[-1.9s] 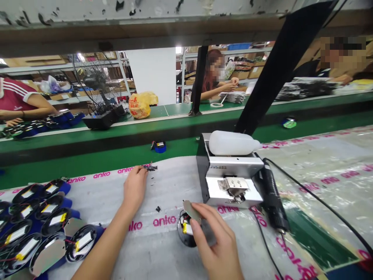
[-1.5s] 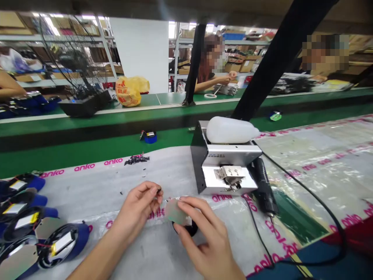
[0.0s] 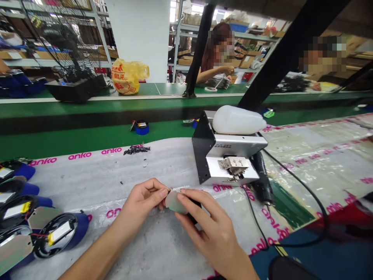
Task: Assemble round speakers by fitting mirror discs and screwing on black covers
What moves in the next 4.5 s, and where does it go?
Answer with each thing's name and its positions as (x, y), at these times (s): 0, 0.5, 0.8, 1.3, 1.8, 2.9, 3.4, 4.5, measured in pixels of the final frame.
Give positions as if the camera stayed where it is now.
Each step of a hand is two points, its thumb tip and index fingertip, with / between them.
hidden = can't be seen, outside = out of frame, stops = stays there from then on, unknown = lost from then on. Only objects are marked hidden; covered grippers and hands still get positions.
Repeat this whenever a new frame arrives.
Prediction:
round blue speaker body: (191, 213) (186, 210) (183, 215) (190, 215) (189, 218) (185, 220) (182, 220) (183, 217)
mirror disc with green circuit board: (177, 202) (200, 211) (200, 220) (205, 219) (202, 227) (195, 221) (188, 219) (188, 217)
left hand: (171, 189)/(170, 198) (197, 239)/(192, 189) (191, 233)/(198, 197) (191, 216)/(199, 194) (194, 225)/(197, 201) (189, 215)/(198, 208) (191, 234)/(198, 199) (192, 220)/(195, 198)
right hand: (185, 212)/(176, 197) (201, 217)/(195, 199) (199, 224)/(193, 213) (202, 230)/(203, 205) (201, 239)/(198, 213) (205, 234)/(189, 214) (206, 232)/(182, 223) (194, 221)/(182, 214)

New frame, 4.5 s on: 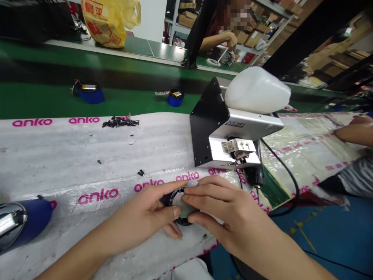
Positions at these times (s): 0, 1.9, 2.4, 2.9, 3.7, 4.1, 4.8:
round black cover: hidden (325, 175) (278, 219) (223, 219) (240, 219) (216, 209) (207, 206)
right hand: (192, 211)/(176, 202) (311, 166)/(340, 165) (278, 219)/(268, 181) (230, 222)/(214, 190) (245, 243)/(240, 194) (202, 233)/(219, 193) (196, 229)/(205, 183)

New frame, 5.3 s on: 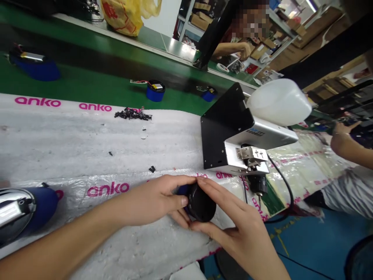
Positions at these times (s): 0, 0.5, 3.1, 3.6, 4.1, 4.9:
round blue speaker body: (188, 199) (182, 198) (205, 197) (210, 205) (199, 199) (199, 198)
round black cover: (202, 202) (196, 200) (211, 199) (219, 204) (212, 202) (213, 202)
black electric screwdriver: (258, 181) (258, 181) (342, 243) outside outside outside
left hand: (193, 200)/(211, 181) (197, 218)/(213, 188) (213, 201)/(214, 197) (212, 214)/(212, 188) (203, 225)/(209, 184) (206, 223)/(209, 192)
right hand: (195, 221)/(198, 182) (195, 216)/(194, 184) (307, 252)/(255, 188) unknown

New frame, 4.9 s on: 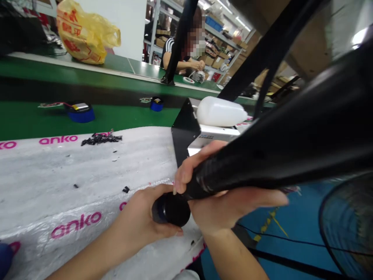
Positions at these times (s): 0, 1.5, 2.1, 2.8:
round blue speaker body: (163, 209) (158, 206) (144, 188) (139, 188)
round black cover: (176, 209) (164, 202) (146, 186) (134, 180)
black electric screwdriver: (277, 148) (235, 221) (327, 223) outside
left hand: (181, 231)/(182, 199) (177, 218)/(179, 185) (148, 184)/(150, 160) (221, 222)/(220, 224)

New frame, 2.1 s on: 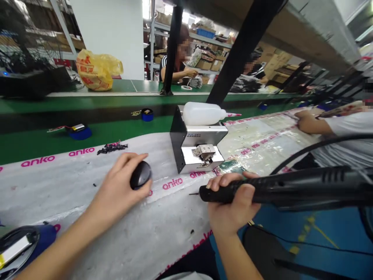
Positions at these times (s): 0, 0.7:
round black cover: (140, 174) (131, 170)
black electric screwdriver: (283, 190) (354, 223)
left hand: (147, 178)/(148, 159) (207, 203)/(209, 208)
right hand: (250, 182)/(246, 174) outside/(334, 200)

